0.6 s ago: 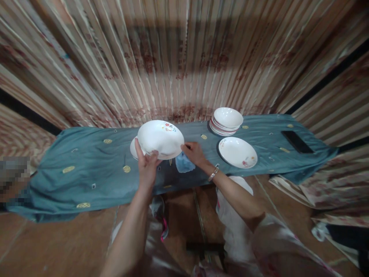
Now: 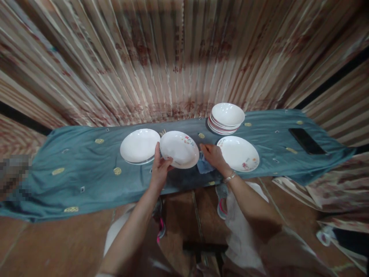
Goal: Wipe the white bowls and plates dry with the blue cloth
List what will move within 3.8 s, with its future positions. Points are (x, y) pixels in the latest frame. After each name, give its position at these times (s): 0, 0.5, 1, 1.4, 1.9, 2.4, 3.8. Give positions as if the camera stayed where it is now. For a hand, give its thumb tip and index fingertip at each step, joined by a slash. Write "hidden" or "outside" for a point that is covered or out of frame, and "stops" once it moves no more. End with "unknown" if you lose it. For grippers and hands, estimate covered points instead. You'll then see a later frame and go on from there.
blue cloth: (204, 165) (199, 153) (189, 152) (191, 158) (189, 171) (176, 161) (183, 150)
white floral plate: (179, 149) (188, 155) (186, 156) (186, 155) (187, 155) (188, 155) hidden
left hand: (174, 158)/(156, 144) (181, 161)/(173, 147) (178, 161)/(172, 147) (173, 153)/(171, 148) stops
right hand: (200, 145)/(201, 154) (204, 149)/(198, 141) (195, 155)/(190, 148) (197, 159)/(191, 159) (190, 169)/(184, 170) (176, 163)/(167, 155) (188, 155)/(184, 145)

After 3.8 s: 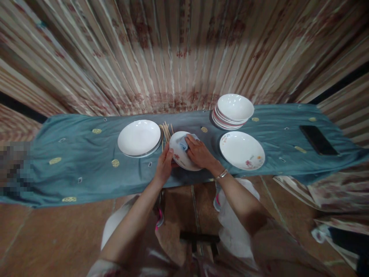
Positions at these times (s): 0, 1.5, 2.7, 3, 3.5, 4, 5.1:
blue cloth: (184, 144) (178, 166) (179, 142) (184, 142) (195, 149) (197, 164) (180, 157)
right hand: (188, 150)/(185, 139) (177, 165)/(173, 160) (182, 147)/(180, 133) (190, 147)/(187, 135) (200, 154)/(195, 147) (202, 163)/(198, 165) (188, 160)/(177, 151)

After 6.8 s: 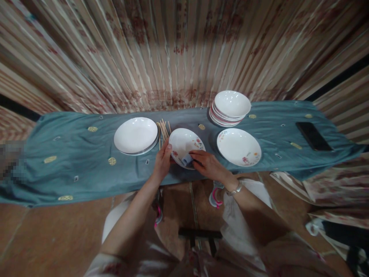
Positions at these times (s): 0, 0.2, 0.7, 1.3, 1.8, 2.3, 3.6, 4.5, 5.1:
blue cloth: (187, 159) (185, 159) (183, 158) (181, 150) (187, 149) (188, 158) (177, 139) (184, 131) (196, 138)
left hand: (172, 142)/(173, 137) (173, 142)/(174, 138) (172, 144)/(174, 138) (172, 145)/(174, 138) (173, 144)/(174, 138) (173, 143)/(174, 138) (178, 148)/(177, 137) stops
right hand: (194, 161)/(187, 158) (192, 162)/(185, 158) (189, 161)/(180, 155) (187, 155)/(180, 145) (192, 154)/(186, 147) (194, 160)/(188, 156) (178, 141)/(174, 129) (187, 133)/(183, 126) (198, 138)/(197, 137)

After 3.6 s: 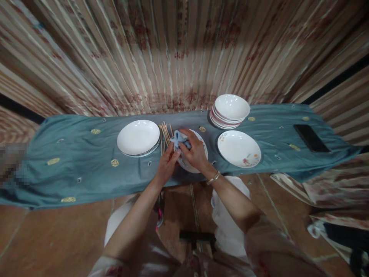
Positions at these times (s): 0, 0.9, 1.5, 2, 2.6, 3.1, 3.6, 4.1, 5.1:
blue cloth: (179, 141) (185, 133) (197, 140) (200, 140) (201, 147) (202, 160) (196, 167) (186, 166) (180, 150)
right hand: (180, 143)/(176, 131) (188, 136)/(184, 128) (199, 140)/(198, 139) (204, 146)/(202, 140) (206, 155)/(201, 154) (208, 167)/(202, 167) (201, 173)/(195, 174) (191, 172)/(184, 172) (179, 154)/(174, 150)

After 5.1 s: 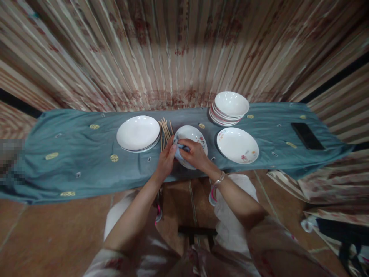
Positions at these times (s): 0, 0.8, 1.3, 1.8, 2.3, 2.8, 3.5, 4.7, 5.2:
blue cloth: (179, 145) (188, 132) (197, 142) (192, 149) (185, 146) (188, 152) (195, 149) (187, 116) (196, 114)
white floral plate: (191, 147) (190, 147) (190, 147) (190, 146) (190, 146) (191, 145) (191, 145) (186, 131) (184, 131)
left hand: (176, 144)/(178, 135) (180, 147)/(176, 136) (180, 147)/(177, 136) (181, 146)/(178, 136) (176, 145)/(176, 134) (183, 152)/(175, 133) (188, 155)/(185, 149) (173, 129)/(175, 130) (170, 129)/(171, 132)
right hand: (179, 149)/(173, 146) (189, 141)/(185, 136) (197, 151)/(192, 147) (194, 159)/(188, 153) (190, 154)/(183, 148) (188, 160)/(183, 155) (196, 154)/(194, 147) (192, 129)/(188, 116) (201, 126)/(198, 113)

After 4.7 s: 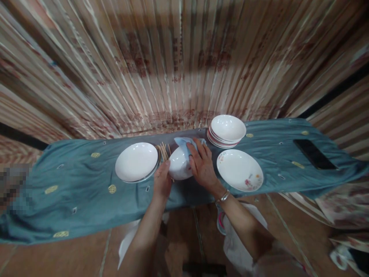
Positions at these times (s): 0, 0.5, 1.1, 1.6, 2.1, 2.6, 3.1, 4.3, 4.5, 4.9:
blue cloth: (185, 144) (194, 142) (201, 150) (197, 151) (193, 151) (196, 155) (194, 163) (175, 169) (171, 167) (169, 164)
left hand: (170, 160)/(173, 159) (168, 160)/(169, 161) (165, 158)/(167, 158) (168, 160)/(169, 162) (168, 159)/(168, 160) (167, 158)/(168, 158) (166, 159)/(168, 158) (162, 160)/(171, 154) stops
right hand: (190, 157)/(186, 144) (199, 154)/(196, 141) (204, 156)/(202, 146) unknown

